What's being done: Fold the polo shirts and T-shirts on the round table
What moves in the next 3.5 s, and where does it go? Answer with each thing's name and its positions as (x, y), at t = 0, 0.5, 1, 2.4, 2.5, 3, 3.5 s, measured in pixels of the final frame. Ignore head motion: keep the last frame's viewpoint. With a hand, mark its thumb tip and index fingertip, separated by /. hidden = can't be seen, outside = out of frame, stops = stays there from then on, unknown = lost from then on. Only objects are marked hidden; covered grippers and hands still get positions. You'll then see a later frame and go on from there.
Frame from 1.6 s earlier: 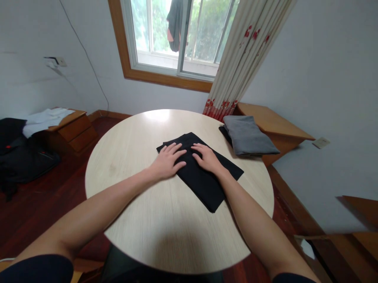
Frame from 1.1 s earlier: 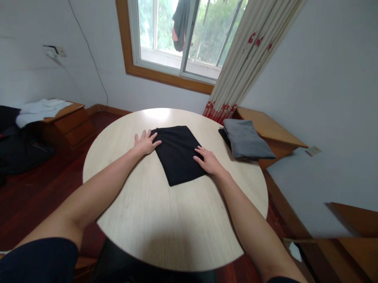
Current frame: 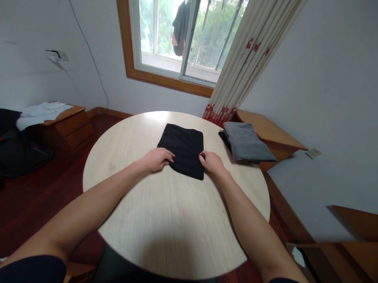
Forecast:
black polo shirt: (184, 151) (177, 160) (176, 159) (180, 190) stops
left hand: (167, 162)/(172, 164) (172, 156)/(173, 150) (161, 146)/(157, 139) (171, 155)/(167, 144) (170, 154)/(168, 143) (168, 150)/(166, 134) (172, 151)/(168, 149)
right hand: (199, 157)/(198, 157) (177, 164)/(175, 158) (191, 154)/(195, 147) (199, 158)/(203, 149) (199, 157)/(200, 152) (200, 159)/(203, 152) (204, 158)/(212, 157)

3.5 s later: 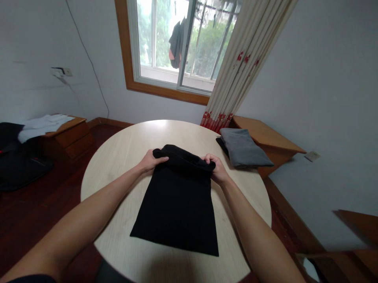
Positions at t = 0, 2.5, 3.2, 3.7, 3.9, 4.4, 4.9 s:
black polo shirt: (180, 197) (232, 145) (187, 166) (187, 155) (184, 160) (185, 159) (180, 162)
left hand: (169, 159)/(166, 157) (204, 96)/(199, 99) (158, 177)/(170, 173) (168, 148)/(166, 147) (167, 162)/(162, 152) (186, 161)/(185, 153) (166, 160)/(164, 152)
right hand: (200, 165)/(209, 164) (277, 114)/(286, 108) (212, 179)/(200, 174) (205, 153)/(204, 150) (201, 163)/(202, 155) (183, 162)/(179, 152) (190, 159)/(192, 153)

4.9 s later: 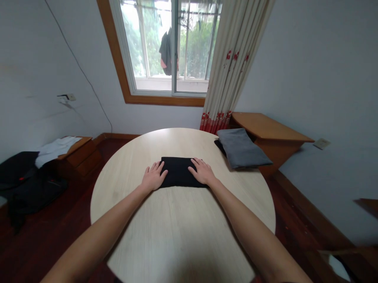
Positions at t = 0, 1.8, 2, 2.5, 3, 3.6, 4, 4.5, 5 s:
black polo shirt: (179, 172) (243, 146) (247, 144) (243, 146) stops
left hand: (166, 171)/(164, 162) (245, 163)/(240, 160) (219, 177)/(217, 178) (181, 174)/(183, 175) (182, 176)/(183, 178) (182, 177)/(183, 178) (182, 177)/(184, 178) (182, 177)/(183, 178) (180, 173)/(181, 178)
right hand: (189, 167)/(191, 160) (241, 131)/(246, 125) (223, 150)/(225, 144) (185, 174)/(185, 170) (189, 173)/(187, 172) stops

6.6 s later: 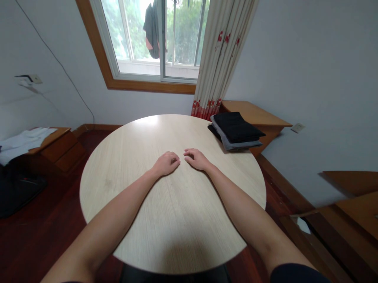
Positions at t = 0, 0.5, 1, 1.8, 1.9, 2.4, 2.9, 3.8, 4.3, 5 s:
black polo shirt: (236, 127) (236, 127) (236, 127) (229, 129) (217, 134) (192, 151) (176, 152) (177, 153) (161, 153) (162, 152)
left hand: (180, 161)/(179, 164) (180, 162)/(179, 165) (180, 162)/(179, 165) (179, 156)/(179, 153) (177, 152)/(174, 143) (175, 157)/(177, 151) (182, 168)/(182, 155) (164, 142)/(167, 142) (107, 130)/(98, 125) (174, 165)/(173, 154)
right hand: (185, 159)/(183, 156) (192, 150)/(191, 143) (232, 140)/(241, 134) (204, 141)/(205, 130) (192, 150)/(191, 139) (199, 153)/(201, 147) (200, 154)/(197, 151) (198, 151)/(198, 134) (197, 156)/(197, 146) (191, 162)/(190, 151)

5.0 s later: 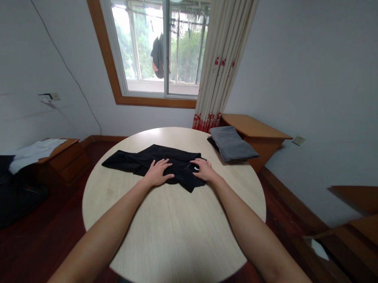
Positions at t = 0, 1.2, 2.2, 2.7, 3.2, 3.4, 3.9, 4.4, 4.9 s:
black polo shirt: (162, 163) (166, 163) (177, 168) (170, 157) (169, 164) (173, 170) (171, 169) (171, 168) (169, 171)
left hand: (173, 175)/(173, 165) (155, 159)/(158, 154) (172, 176)/(172, 159) (126, 144)/(124, 140) (124, 146)/(121, 138) (142, 151)/(141, 147) (153, 176)/(156, 169) (140, 149)/(143, 143) (155, 151)/(153, 144)
right hand: (191, 173)/(190, 162) (195, 160)/(198, 160) (192, 169)/(195, 153) (214, 151)/(226, 137) unknown

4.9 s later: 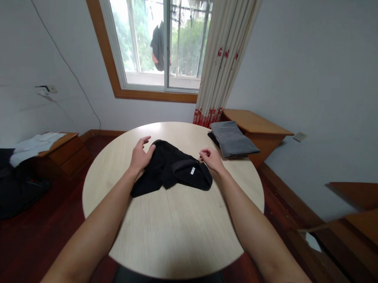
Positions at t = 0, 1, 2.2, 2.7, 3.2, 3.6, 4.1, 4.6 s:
black polo shirt: (168, 166) (171, 167) (165, 160) (158, 158) (156, 162) stops
left hand: (154, 146)/(152, 138) (161, 166)/(163, 152) (167, 161)/(165, 147) (178, 172)/(177, 158) (180, 170)/(176, 155) (179, 167)/(179, 155) (179, 168)/(181, 163) (177, 174)/(180, 157)
right hand: (200, 153)/(200, 155) (192, 179)/(187, 166) (191, 160)/(192, 155) (177, 175)/(177, 156) (185, 169)/(178, 159) (184, 167)/(179, 160) (183, 170)/(178, 158) (191, 165)/(187, 160)

